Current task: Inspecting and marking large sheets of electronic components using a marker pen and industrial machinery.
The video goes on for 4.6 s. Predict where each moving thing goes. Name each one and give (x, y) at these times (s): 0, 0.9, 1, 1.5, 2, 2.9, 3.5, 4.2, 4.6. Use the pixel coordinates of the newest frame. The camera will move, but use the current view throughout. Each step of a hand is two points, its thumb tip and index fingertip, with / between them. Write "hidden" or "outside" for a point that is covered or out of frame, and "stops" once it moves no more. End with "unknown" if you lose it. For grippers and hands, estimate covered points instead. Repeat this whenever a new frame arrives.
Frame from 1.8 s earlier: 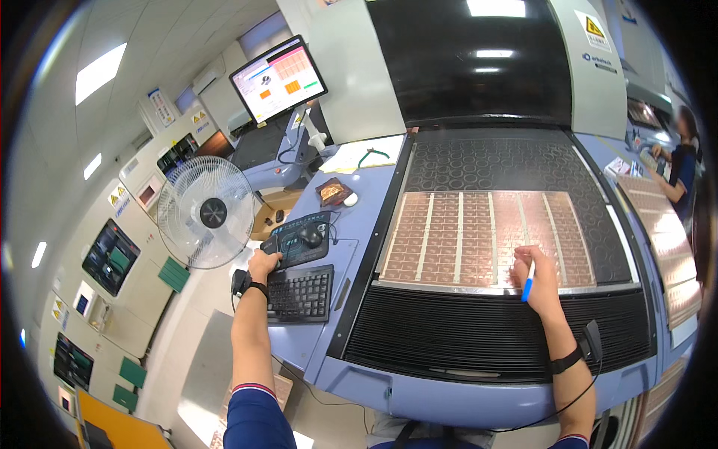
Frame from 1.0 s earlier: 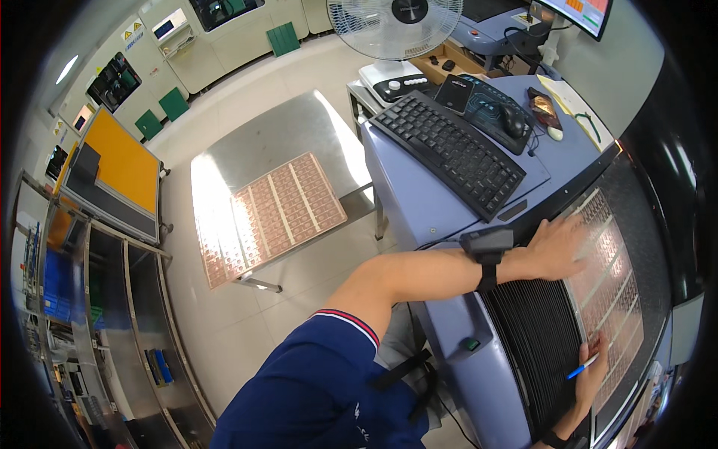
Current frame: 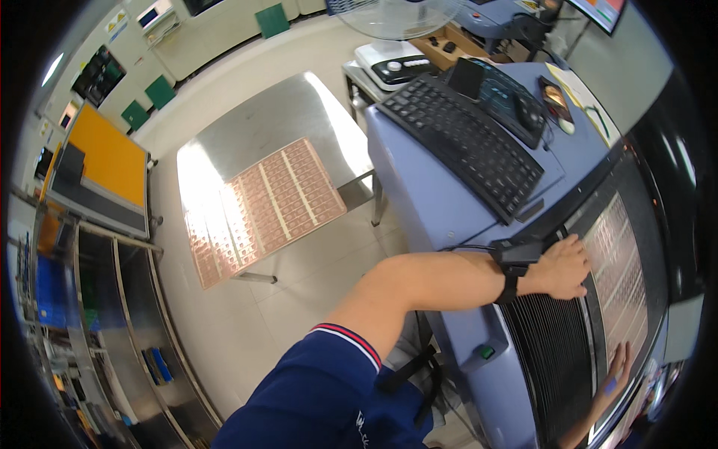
white marker pen with blue cap: (614, 379) (566, 375) (567, 371) (565, 362) (569, 357) (577, 362) (578, 367) stops
copper circuit sheet: (617, 281) (617, 310) (617, 313) (621, 314) (627, 310) hidden hidden hidden hidden
left hand: (579, 297)/(584, 264) (560, 282)/(567, 251) (560, 277)/(564, 247) (478, 166)/(472, 124) (600, 257)/(614, 247) unknown
right hand: (621, 358)/(626, 345) (568, 360)/(589, 348) (564, 359)/(587, 346) (566, 351)/(588, 343) (568, 349)/(587, 338) (582, 345)/(594, 334) stops

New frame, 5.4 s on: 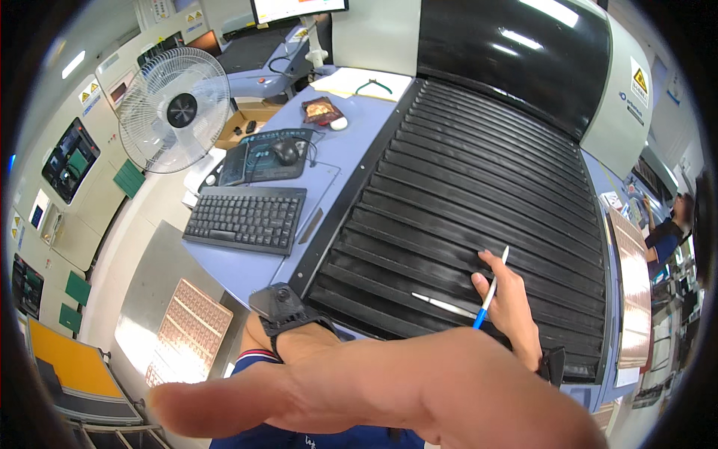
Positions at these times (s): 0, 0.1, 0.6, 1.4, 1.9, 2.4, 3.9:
white marker pen with blue cap: (491, 290) (492, 295) (494, 296) (498, 288) (501, 291) (516, 255) (504, 298)
left hand: outside outside outside outside outside (476, 397)/(528, 363) (411, 239)/(405, 234)
right hand: (474, 278)/(483, 255) (476, 278)/(485, 255) (476, 278)/(485, 257) (479, 279)/(486, 257) (484, 274)/(492, 252) (486, 276)/(494, 254) (493, 274)/(495, 258)

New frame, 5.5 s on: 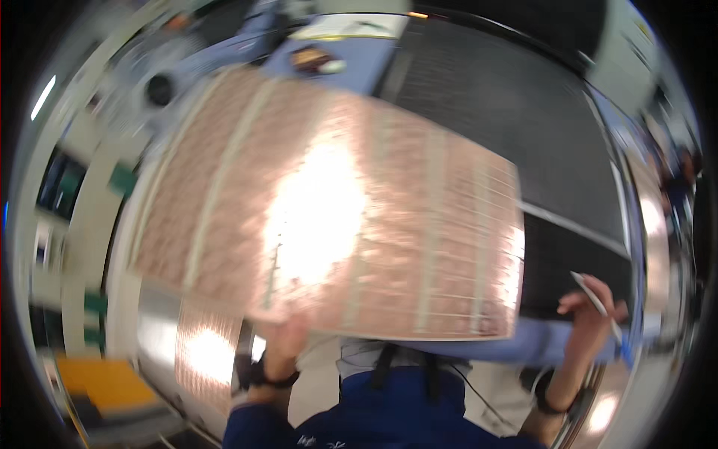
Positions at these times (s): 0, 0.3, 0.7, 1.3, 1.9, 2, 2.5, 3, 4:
white marker pen with blue cap: (602, 313) (577, 291) (550, 294) (550, 294) (553, 292) (555, 290) (594, 316) (592, 302) hidden
copper circuit sheet: (342, 213) (364, 227) (363, 225) (368, 225) (374, 226) (375, 227) (256, 256) (174, 347) (197, 341)
left hand: (318, 312)/(313, 280) (244, 309)/(234, 269) (230, 302)/(210, 270) unknown
right hand: (608, 303)/(579, 275) (543, 277)/(536, 272) (515, 279)/(515, 278) (515, 282)/(515, 281) (515, 291)/(516, 290) (518, 289)/(519, 290) (583, 296)/(578, 295) (577, 281)/(572, 283) (565, 266)/(567, 270)

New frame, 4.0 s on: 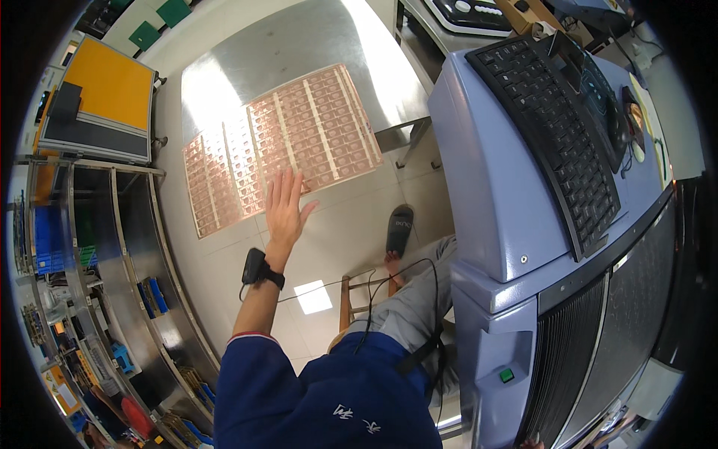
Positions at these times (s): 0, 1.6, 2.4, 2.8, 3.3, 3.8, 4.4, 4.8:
white marker pen with blue cap: hidden hidden outside outside outside (584, 398) (560, 386) (561, 383)
copper circuit sheet: (278, 146) (296, 184) stops
copper circuit sheet: outside outside outside hidden hidden (642, 360) (619, 372) (620, 370)
left hand: (310, 197)/(301, 178) (383, 147)/(386, 119) (544, 226)/(537, 204) (546, 230)/(537, 210) (527, 183)/(529, 178) (538, 217)/(543, 214) (534, 197)/(535, 194) (526, 157)/(534, 135)

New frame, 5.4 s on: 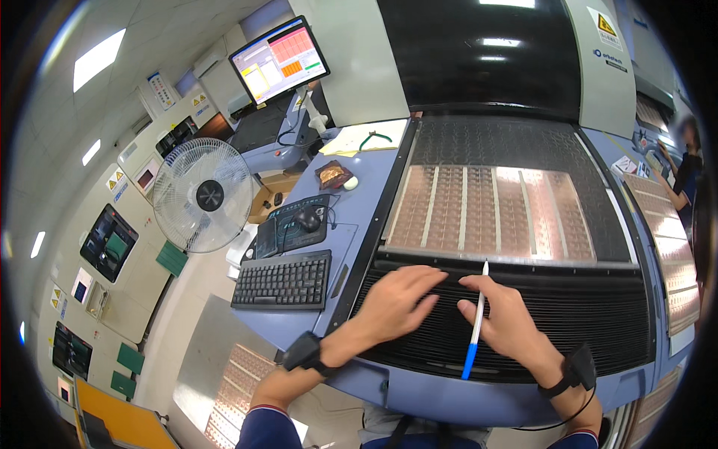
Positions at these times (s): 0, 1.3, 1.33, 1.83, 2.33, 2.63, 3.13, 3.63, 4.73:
white marker pen with blue cap: (477, 322) (477, 341) (477, 341) (473, 340) (471, 341) stops
left hand: (431, 298)/(438, 277) (446, 327)/(454, 319) (446, 326)/(454, 319) (446, 327)/(452, 321) (445, 329)/(452, 322) stops
right hand: (463, 306)/(468, 281) (473, 327)/(469, 299) (473, 326)/(470, 297) (469, 323)/(466, 299) (467, 324)/(462, 302) (464, 330)/(461, 306) stops

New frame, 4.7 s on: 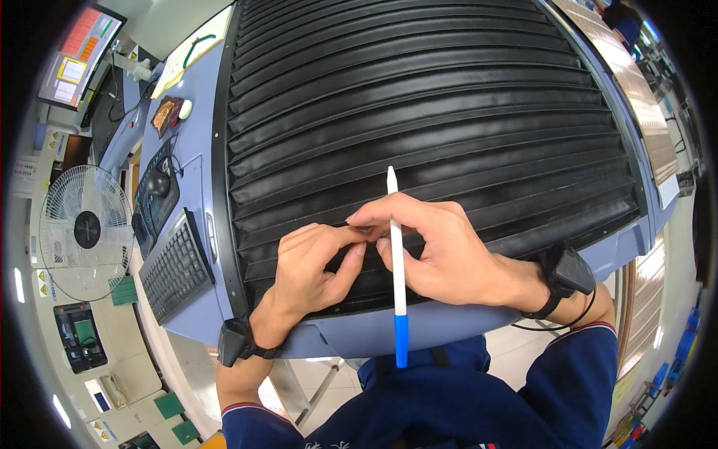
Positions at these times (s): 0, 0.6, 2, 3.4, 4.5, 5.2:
white marker pen with blue cap: (398, 267) hidden (395, 271) (454, 134) (477, 143) (450, 189)
copper circuit sheet: hidden hidden hidden (353, 71) (362, 57) (360, 74)
left hand: (359, 247)/(359, 238) (355, 246)/(355, 240) (341, 272)/(364, 243) (224, 168)/(214, 148) (304, 181)/(284, 156) (272, 194)/(252, 185)

